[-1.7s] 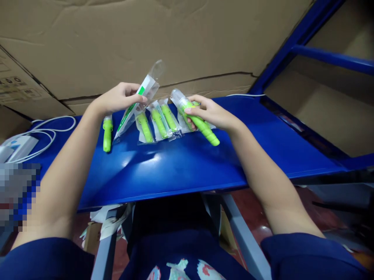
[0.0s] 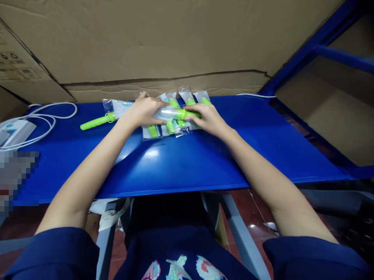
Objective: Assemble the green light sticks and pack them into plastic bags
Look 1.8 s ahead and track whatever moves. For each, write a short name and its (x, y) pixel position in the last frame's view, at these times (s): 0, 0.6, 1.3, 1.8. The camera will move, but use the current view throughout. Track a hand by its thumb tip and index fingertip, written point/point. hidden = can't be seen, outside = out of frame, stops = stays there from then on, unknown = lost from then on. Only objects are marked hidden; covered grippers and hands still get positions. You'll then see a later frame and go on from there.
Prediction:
green light stick with clear cap: (180, 114) (170, 119) (168, 115) (161, 119)
clear plastic bag with printed label: (132, 110) (131, 119) (128, 118) (146, 121)
left hand: (165, 120)/(168, 105) (161, 125)/(170, 112) (156, 121)/(163, 107) (160, 123)/(168, 112)
right hand: (186, 118)/(180, 110) (177, 124)/(178, 119) (190, 116)/(196, 114) (174, 118)/(181, 115)

